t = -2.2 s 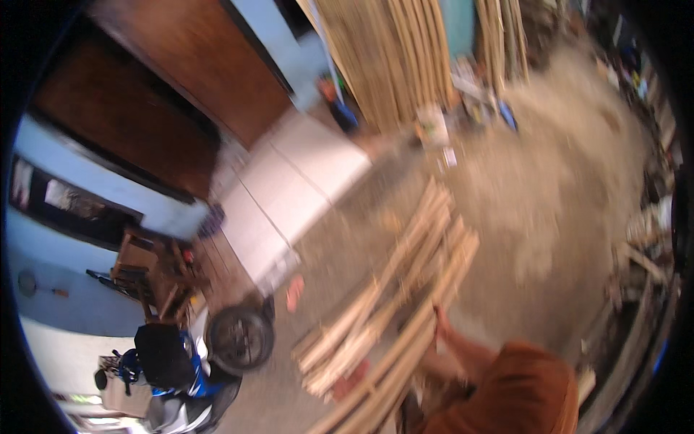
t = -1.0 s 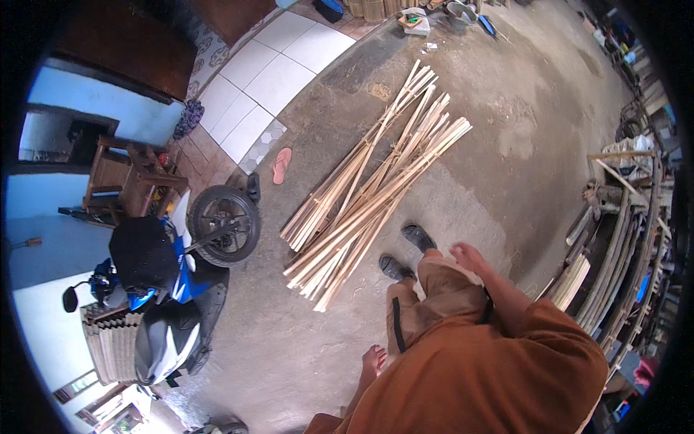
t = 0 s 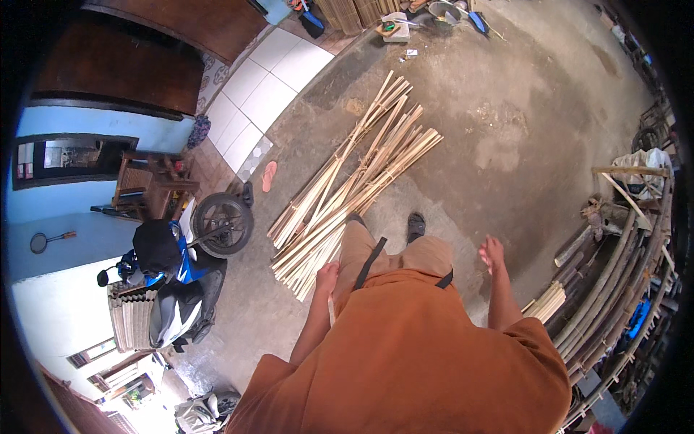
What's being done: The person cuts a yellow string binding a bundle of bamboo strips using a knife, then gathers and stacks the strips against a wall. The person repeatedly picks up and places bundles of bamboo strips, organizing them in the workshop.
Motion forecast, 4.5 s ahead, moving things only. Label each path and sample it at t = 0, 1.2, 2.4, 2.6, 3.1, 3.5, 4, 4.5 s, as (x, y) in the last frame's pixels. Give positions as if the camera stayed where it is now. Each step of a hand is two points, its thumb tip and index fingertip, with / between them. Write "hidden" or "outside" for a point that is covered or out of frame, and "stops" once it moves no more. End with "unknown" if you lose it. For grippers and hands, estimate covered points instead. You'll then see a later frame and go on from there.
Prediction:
left hand: (336, 264)/(337, 262) (350, 246)/(352, 248) (420, 65)/(419, 71) (444, 65)/(443, 71) outside outside outside outside
right hand: (486, 237)/(484, 240) (484, 208)/(482, 210) (534, 141)/(532, 148) (557, 103)/(555, 107) (540, 18)/(539, 20) (559, 32)/(559, 36) outside outside

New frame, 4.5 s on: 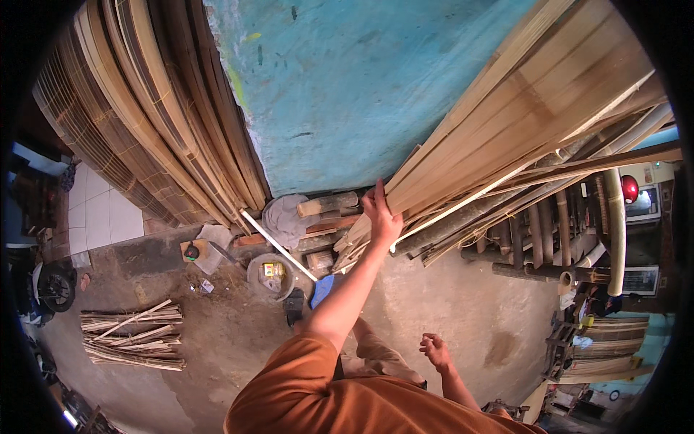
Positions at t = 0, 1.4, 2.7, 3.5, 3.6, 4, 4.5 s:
bunch of long pale bamboo strips: (461, 136) (422, 158) (479, 13) (434, 219) stops
bunch of long tan bamboo strips: (531, 165) (531, 165) (575, 101) (574, 105) (585, 116) (481, 233) (481, 233)
left hand: (393, 205)/(377, 181) (426, 188)/(395, 147) (478, 152)/(425, 102) (451, 189)/(387, 147) (417, 223)/(348, 194) (296, 390)/(279, 383) outside
right hand: (426, 337)/(424, 335) (414, 224)/(419, 205) (541, 162)/(541, 158) (524, 137)/(540, 136) (527, 138)/(545, 137) (477, 196)/(493, 201) (312, 301)/(318, 299)

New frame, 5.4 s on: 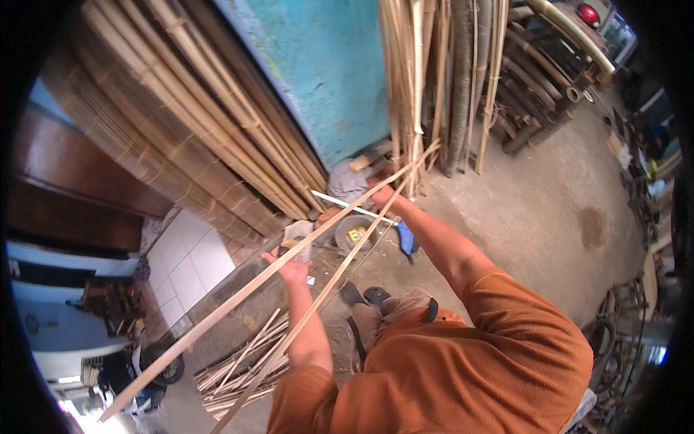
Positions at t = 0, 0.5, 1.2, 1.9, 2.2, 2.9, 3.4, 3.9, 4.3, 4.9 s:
few long thin bamboo strips: (314, 239) (362, 252) (376, 230) (396, 196) (388, 174) (417, 96) (386, 18) outside outside outside
left hand: (261, 260)/(280, 255) (332, 230)/(351, 228) (324, 279)/(327, 273) (356, 243)/(355, 243) (350, 222)/(361, 219) outside/(436, 9) outside outside outside outside
right hand: (360, 191)/(360, 184) (405, 240)/(411, 236) (391, 236)/(387, 242) (408, 184)/(396, 186) (398, 153)/(401, 155) (436, 109)/(426, 113) (429, 99)/(417, 110) (423, 66)/(427, 41) (445, 57)/(450, 46) (432, 42)/(436, 24)

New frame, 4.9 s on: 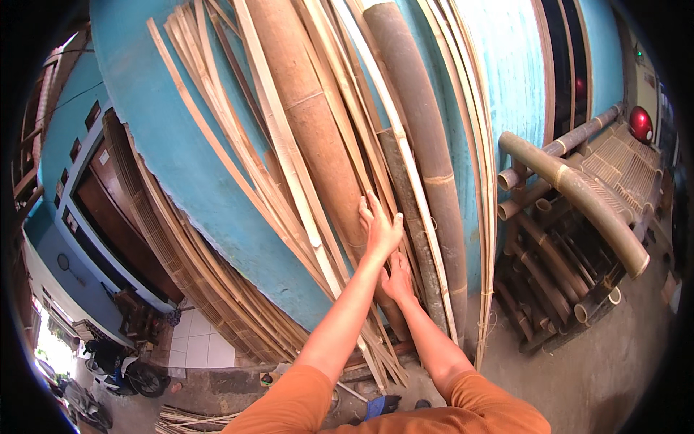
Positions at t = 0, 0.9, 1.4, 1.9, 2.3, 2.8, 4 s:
few long thin bamboo strips: (374, 179) (423, 311) stops
long bamboo slat with dark outer skin: (413, 177) (422, 221) (470, 263) (514, 305) (514, 316) (530, 396) outside
left hand: (399, 214)/(367, 190) (369, 401)/(364, 395) outside outside outside outside outside
right hand: (384, 270)/(396, 246) (435, 274)/(443, 267) (473, 295)/(475, 291) (518, 290)/(516, 289) (527, 281)/(524, 283) (565, 210)/(556, 203) (471, 431)/(462, 433)

